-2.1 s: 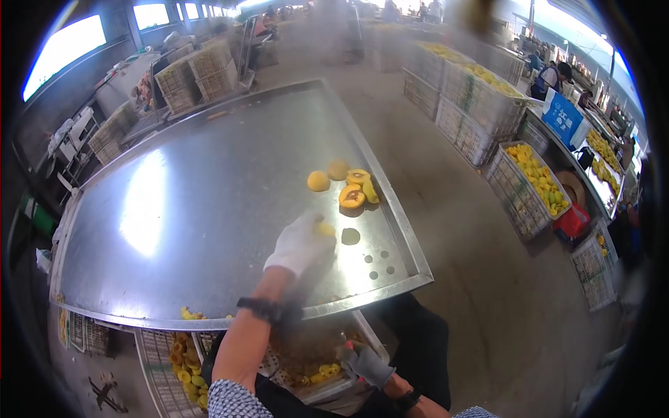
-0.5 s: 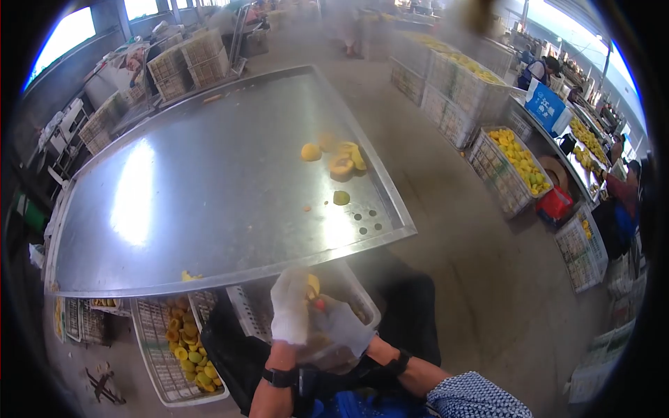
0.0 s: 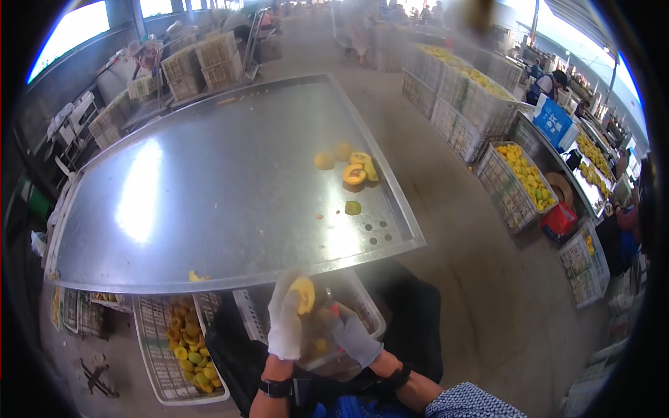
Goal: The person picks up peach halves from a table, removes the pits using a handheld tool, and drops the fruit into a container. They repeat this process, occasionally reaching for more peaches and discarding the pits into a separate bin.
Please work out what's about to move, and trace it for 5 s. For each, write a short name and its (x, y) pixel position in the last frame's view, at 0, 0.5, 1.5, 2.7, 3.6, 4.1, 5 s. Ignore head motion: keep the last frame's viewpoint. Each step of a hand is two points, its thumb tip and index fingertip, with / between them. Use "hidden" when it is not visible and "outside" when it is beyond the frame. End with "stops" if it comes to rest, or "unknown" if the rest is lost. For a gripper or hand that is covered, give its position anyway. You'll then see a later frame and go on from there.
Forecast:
red-handled pitting tool: (333, 307) (338, 299) (326, 307) (319, 308) (322, 311) (324, 320) (321, 324)
yellow peach half: (302, 295) (316, 297) (313, 292) (305, 290) (314, 292) (323, 304) (323, 310)
left hand: (298, 292)/(303, 274) (304, 289)/(309, 276) (297, 286)/(304, 277) (292, 282)/(300, 278) (303, 285)/(309, 281) (320, 290)/(327, 295) (311, 289)/(327, 298)
right hand: (321, 314)/(316, 312) (325, 304)/(334, 301) (315, 314)/(321, 304) (312, 310)/(312, 302) (312, 315)/(315, 306) (312, 324)/(313, 332) (317, 330)/(304, 337)

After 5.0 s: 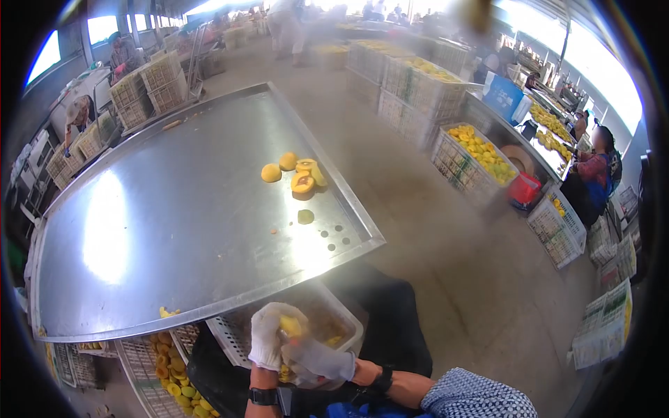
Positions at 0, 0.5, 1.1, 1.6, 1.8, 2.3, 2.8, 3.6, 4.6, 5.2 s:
red-handled pitting tool: (294, 341) (296, 336) (308, 308) (320, 312) (323, 307) (299, 303) (291, 316) (297, 329) (299, 325) (314, 316)
yellow peach half: (292, 327) (281, 317) (141, 343) hidden hidden hidden hidden hidden hidden hidden
orange-yellow peach half: (302, 184) (302, 184) (302, 184) (304, 182) (305, 186) (273, 294) (276, 302) (282, 306) (203, 340) hidden
left hand: (274, 309)/(293, 314) (254, 302)/(282, 302) (144, 331)/(138, 329) (305, 179)/(295, 170) (312, 190)/(298, 181) (258, 288)/(270, 276) (261, 300)/(271, 291) (288, 300)/(294, 303) (191, 324)/(194, 324) (302, 184)/(292, 175)
right hand: (290, 348)/(280, 356) (289, 349)/(293, 355) (301, 312)/(307, 320) (313, 318)/(320, 321) (316, 311)/(320, 315) (289, 309)/(297, 304) (283, 323)/(289, 317) (286, 334)/(291, 347) (294, 326)/(302, 344) (307, 321)/(311, 330)

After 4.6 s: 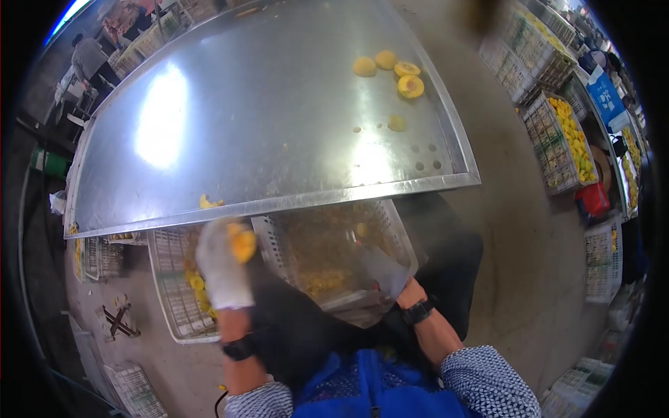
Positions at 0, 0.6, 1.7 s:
red-handled pitting tool: (359, 249) (374, 240) (391, 224)
greenish-yellow peach half: (411, 87) (410, 88) (364, 207)
left hand: (231, 225)/(235, 223) (407, 85)/(394, 73) (355, 214)/(366, 203)
right hand: (354, 249)/(354, 271) (366, 243)/(365, 255) (379, 230)/(383, 218)

